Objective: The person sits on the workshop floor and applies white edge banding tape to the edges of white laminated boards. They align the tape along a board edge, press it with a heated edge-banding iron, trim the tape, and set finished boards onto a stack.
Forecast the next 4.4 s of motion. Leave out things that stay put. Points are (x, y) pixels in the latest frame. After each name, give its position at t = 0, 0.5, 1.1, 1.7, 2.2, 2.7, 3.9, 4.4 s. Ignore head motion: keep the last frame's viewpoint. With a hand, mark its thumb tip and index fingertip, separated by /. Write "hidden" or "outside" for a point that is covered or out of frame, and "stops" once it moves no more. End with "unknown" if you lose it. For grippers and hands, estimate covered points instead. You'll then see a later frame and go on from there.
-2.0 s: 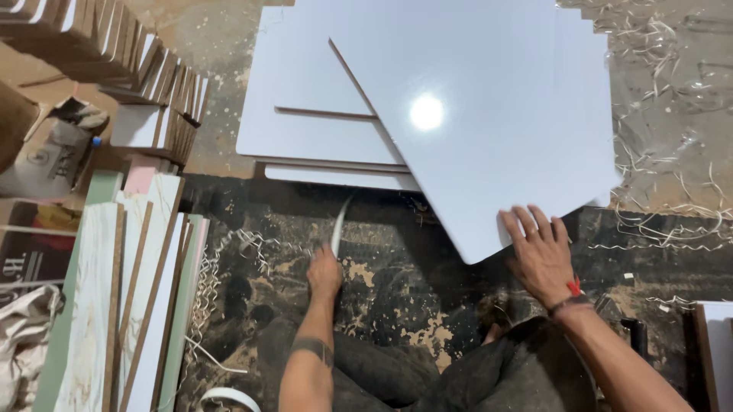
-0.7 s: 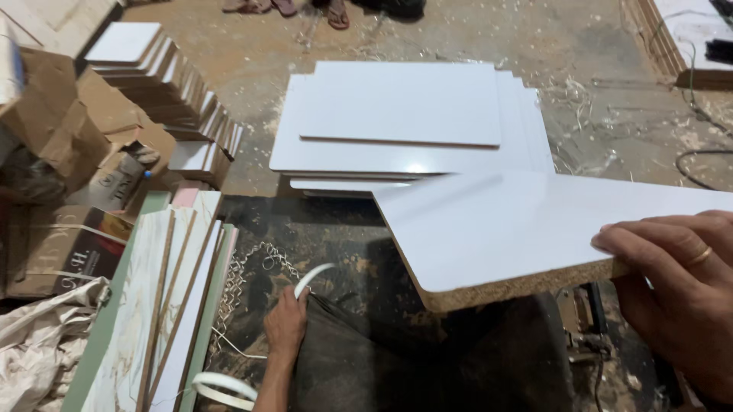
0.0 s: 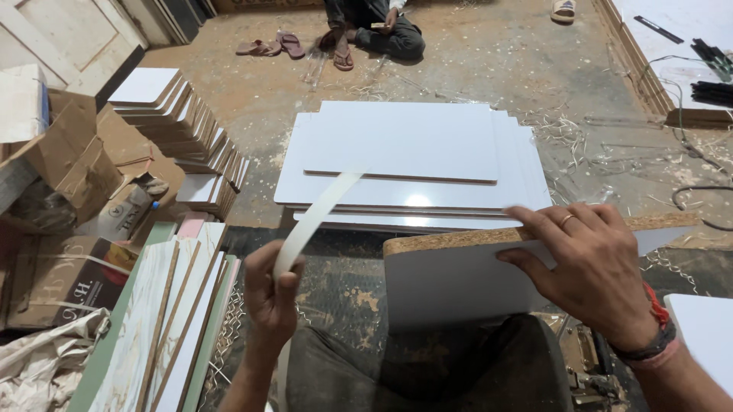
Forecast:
white laminated board: (481, 275) (499, 282) (506, 264) (543, 273) (606, 267) (612, 268) (464, 259) (509, 268)
white edge banding tape: (300, 235) (470, 235) (494, 219) (549, 224) (511, 213) (507, 217) (458, 217) (387, 226)
rusty electric iron with black handle: (596, 372) (596, 372) (596, 372) (596, 372) (596, 372) (583, 345) outside (615, 207)
left hand: (287, 276)/(290, 252) (413, 263)/(416, 238) (423, 235)/(418, 220) (502, 257)/(495, 200) (650, 215)/(650, 211) (640, 219)/(637, 215) (639, 211)/(632, 207) (502, 223)/(492, 219)
right hand: (503, 258)/(513, 207) (595, 224)/(656, 147) (639, 221)/(634, 202) (667, 232)/(655, 211) (721, 220)/(719, 207) (599, 315)/(596, 320) outside (634, 129)/(645, 115)

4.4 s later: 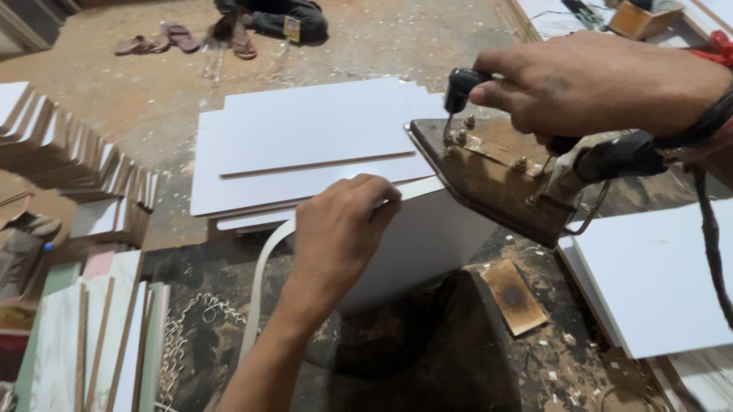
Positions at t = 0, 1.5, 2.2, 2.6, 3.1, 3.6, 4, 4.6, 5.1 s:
white laminated board: (412, 246) (373, 271) (356, 283) (376, 279) (420, 270) (452, 233) (437, 243) (413, 270) (411, 285)
white edge banding tape: (286, 229) (282, 238) (271, 253) (310, 228) (376, 217) (416, 200) (387, 210) (304, 328) (312, 330)
rusty electric iron with black handle: (498, 172) (404, 205) (350, 234) (374, 221) (459, 203) (630, 136) (551, 166) (382, 227) (339, 285)
left hand: (399, 204)/(390, 202) (314, 237)/(308, 225) (301, 250)/(297, 235) (300, 245)/(299, 232) (363, 237)/(362, 225) (358, 236)/(356, 227) (358, 236)/(355, 227) (365, 248)/(356, 231) (371, 255)/(372, 238)
right hand: (490, 99)/(499, 86) (376, 119)/(405, 122) (328, 141)/(361, 140) (335, 136)/(371, 134) (415, 120)/(433, 108) (620, 62)/(613, 56) (533, 83)/(547, 76) (382, 154)/(390, 121) (327, 216)/(360, 183)

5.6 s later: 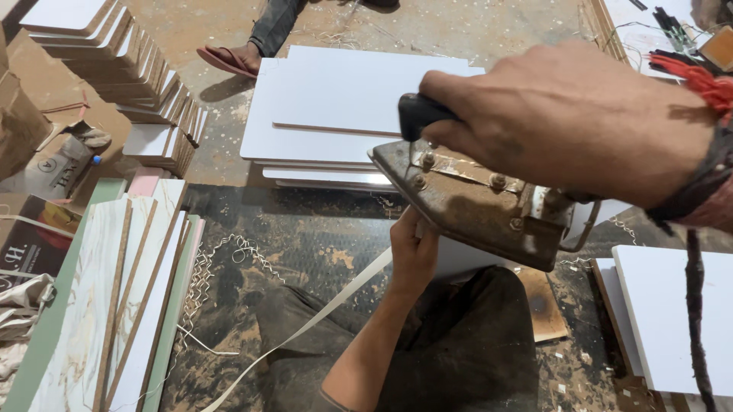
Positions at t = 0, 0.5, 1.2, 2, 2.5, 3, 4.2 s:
white laminated board: (470, 259) (489, 235) (547, 211) (522, 210) (523, 205) (450, 214) (521, 214)
white edge banding tape: (369, 272) (369, 272) (503, 174) (494, 177) (534, 167) (459, 177) (569, 165)
rusty electric iron with black handle: (475, 195) (538, 168) outside (557, 288) (562, 293) stops
left hand: (436, 213)/(441, 203) (444, 211)/(423, 173) (429, 207)/(433, 185) (408, 200)/(406, 188) (516, 152)/(479, 105) outside (591, 143)/(547, 93)
right hand: (445, 136)/(474, 111) (526, 105)/(541, 75) outside (544, 266)/(549, 263) (608, 193)/(575, 184) (598, 201)/(588, 181) (596, 197)/(586, 188)

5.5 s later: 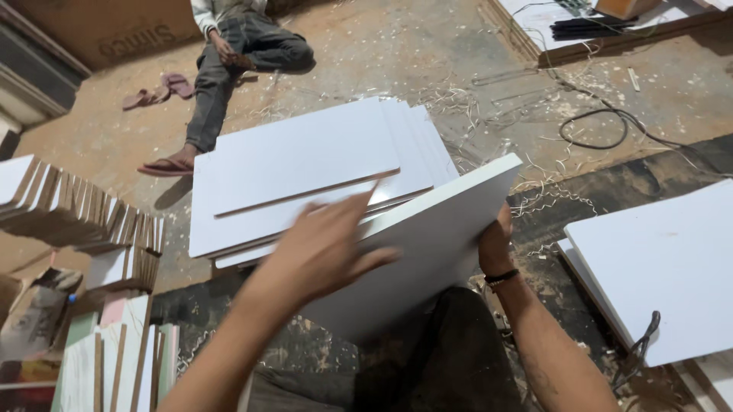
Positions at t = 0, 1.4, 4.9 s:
white laminated board: (412, 257) (414, 258) (389, 304)
white edge banding tape: (395, 216) (346, 265) (396, 270)
left hand: (390, 261)/(376, 176) (307, 331)/(300, 316) (326, 305)/(320, 302)
right hand: (492, 197)/(477, 190) (464, 215)/(451, 179) outside

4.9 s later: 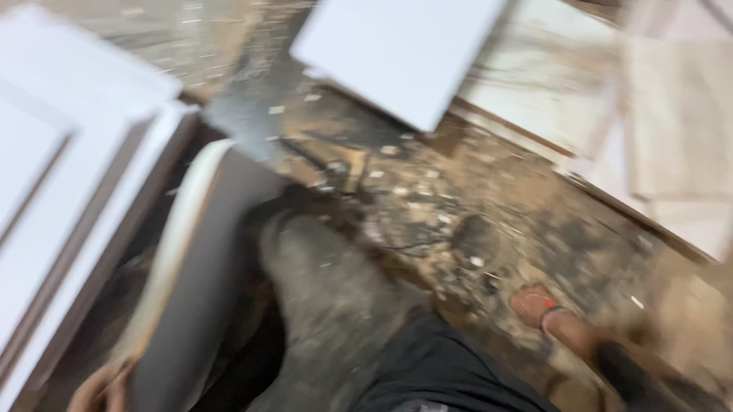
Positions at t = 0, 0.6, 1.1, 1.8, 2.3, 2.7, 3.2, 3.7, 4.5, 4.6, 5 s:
white laminated board: (200, 280) (172, 327) (155, 362) (135, 361) (131, 362) (136, 367) (135, 370) (135, 374) (132, 385) (132, 385) (126, 389)
white edge banding tape: (172, 246) (144, 345) (131, 385) (123, 361) (121, 362) (126, 365) (125, 366) (124, 370) (113, 393) stops
rusty electric iron with black handle: (321, 164) (321, 164) (321, 164) (321, 164) (309, 167) (322, 137) (277, 115) (241, 147) (185, 231) (184, 231) (200, 196)
left hand: (123, 362)/(115, 365) outside outside (176, 265)/(166, 259) (172, 267)/(163, 260) (175, 270)/(166, 263) (175, 269)/(167, 264) (174, 272)/(165, 268) (165, 289)/(160, 293) stops
right hand: (509, 308)/(511, 304) (211, 208)/(191, 195) (217, 213)/(204, 197) (228, 118)/(225, 102) (264, 150)/(277, 142) (299, 89)/(309, 112) (218, 47)/(248, 79) (149, 134)/(192, 115) (91, 245)/(132, 208) (92, 247)/(130, 209) (106, 203)/(143, 167)

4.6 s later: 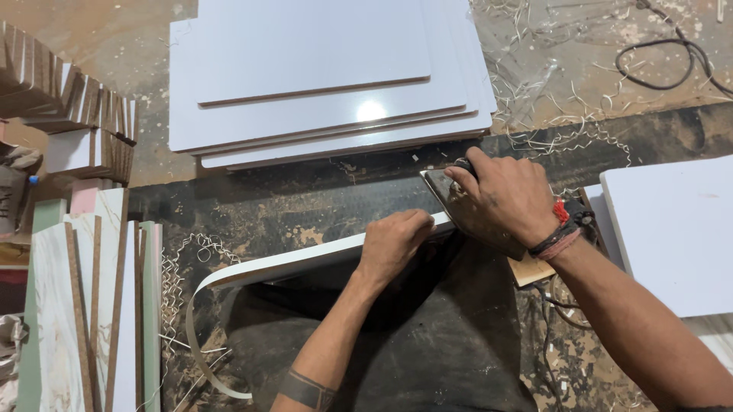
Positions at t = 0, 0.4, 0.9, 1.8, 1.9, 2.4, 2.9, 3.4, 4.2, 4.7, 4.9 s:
white laminated board: (353, 252) (347, 250) (352, 248) (357, 247) (356, 246) (361, 243) (356, 247) (349, 248) (354, 247) (333, 256) (368, 247)
white edge banding tape: (341, 244) (338, 244) (343, 242) (352, 240) (353, 239) (357, 237) (349, 240) (344, 240) (346, 240) (324, 249) (282, 261)
rusty electric iron with black handle: (475, 209) (504, 202) (479, 210) (540, 188) (568, 192) (572, 198) (518, 205) (517, 194) (576, 186) (476, 215) (423, 225)
left hand: (432, 228)/(425, 226) (431, 224)/(423, 225) (431, 225)/(425, 224) (433, 225)/(427, 222) (434, 226)/(426, 223) (433, 225)/(425, 222) (432, 225)/(423, 224) (424, 225)/(415, 224) (426, 226)/(417, 225) (406, 235)/(399, 233) (363, 246)/(355, 245)
right hand: (450, 171)/(482, 172) (480, 157)/(511, 159) (454, 168)/(486, 168) (537, 140)/(555, 147) (578, 128)/(579, 148) (601, 139)/(599, 165) (496, 163)/(515, 167) (501, 149)/(513, 153) (597, 124)/(591, 150) (452, 169)/(478, 171) (395, 185)/(423, 184)

